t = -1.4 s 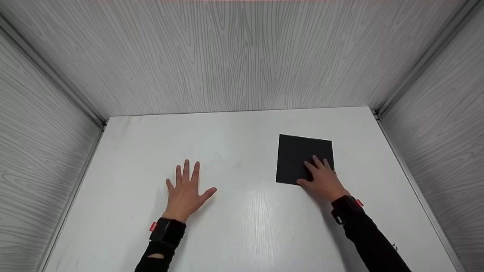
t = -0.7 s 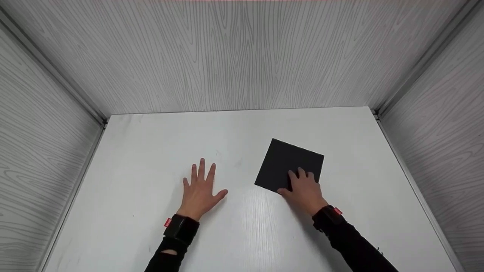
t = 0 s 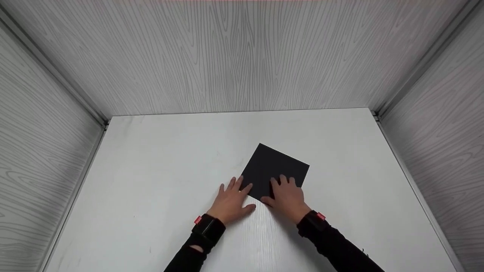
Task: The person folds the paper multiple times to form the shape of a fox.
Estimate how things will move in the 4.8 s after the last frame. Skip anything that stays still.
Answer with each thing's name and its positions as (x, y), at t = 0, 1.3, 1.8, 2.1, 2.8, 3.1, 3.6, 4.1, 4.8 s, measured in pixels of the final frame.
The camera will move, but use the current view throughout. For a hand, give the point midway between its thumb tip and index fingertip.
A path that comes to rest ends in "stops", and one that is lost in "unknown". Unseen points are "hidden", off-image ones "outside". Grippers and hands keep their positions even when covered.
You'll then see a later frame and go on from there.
black origami paper: (273, 177) (266, 184) (265, 185) stops
right hand: (264, 184) (271, 187) (270, 183) (267, 165) (256, 153) (256, 155) (256, 148) (260, 154) (265, 174)

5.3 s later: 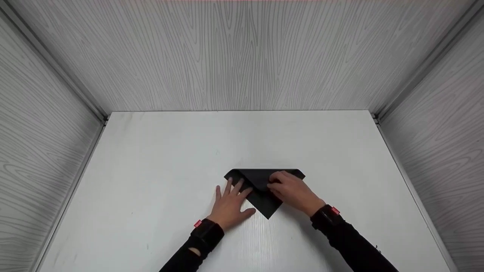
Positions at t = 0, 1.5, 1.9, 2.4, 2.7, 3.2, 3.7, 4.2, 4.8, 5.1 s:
left hand: (250, 195) (247, 194) (246, 195) (247, 201) (247, 201) (247, 201) (247, 201) (247, 201) (240, 193) (249, 186)
right hand: (266, 184) (270, 198) (271, 199) (270, 199) (270, 201) (270, 202) (267, 203) (263, 200) stops

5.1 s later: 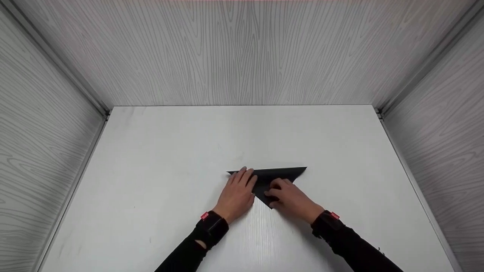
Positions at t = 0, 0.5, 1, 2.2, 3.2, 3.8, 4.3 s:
left hand: (251, 181) (262, 185) unknown
right hand: (264, 195) (264, 196) (264, 196) (263, 195) (263, 195) (263, 195) (259, 185)

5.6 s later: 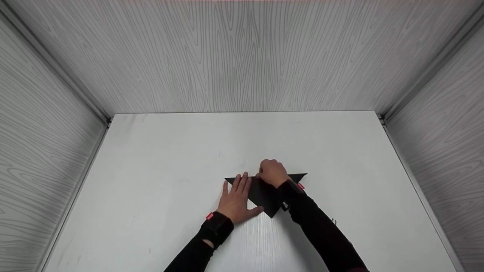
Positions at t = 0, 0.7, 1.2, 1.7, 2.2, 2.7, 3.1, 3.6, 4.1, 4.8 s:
left hand: (253, 189) (253, 189) (253, 189) (253, 189) (253, 189) (255, 190) (257, 184) (256, 182) (232, 181) (246, 173)
right hand: (256, 172) (277, 170) (296, 171) (306, 171) (288, 162) (267, 173) stops

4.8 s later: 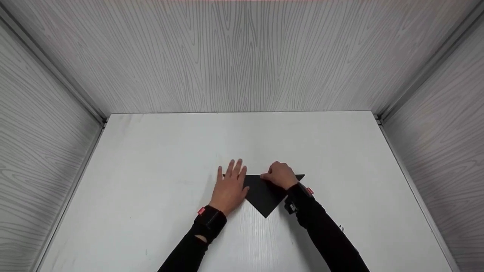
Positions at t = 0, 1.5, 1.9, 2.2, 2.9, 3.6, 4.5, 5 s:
left hand: (243, 173) (253, 182) (253, 182) (254, 180) (252, 170) (256, 178) (258, 178) (251, 177)
right hand: (262, 174) (285, 164) (276, 171) (277, 171) (280, 169) (271, 173) (271, 175) (283, 171)

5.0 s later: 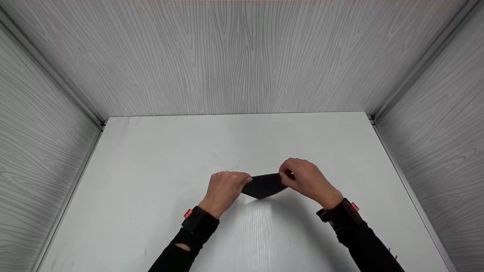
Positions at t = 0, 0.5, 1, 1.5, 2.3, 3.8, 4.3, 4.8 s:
black origami paper: (262, 184) (256, 183) (252, 180) (266, 180) stops
left hand: (248, 177) (241, 174) (238, 173) (254, 174) (264, 171) (254, 173) (253, 173) (248, 173)
right hand: (280, 171) (292, 169) (301, 159) (271, 170) (271, 170) (277, 170) stops

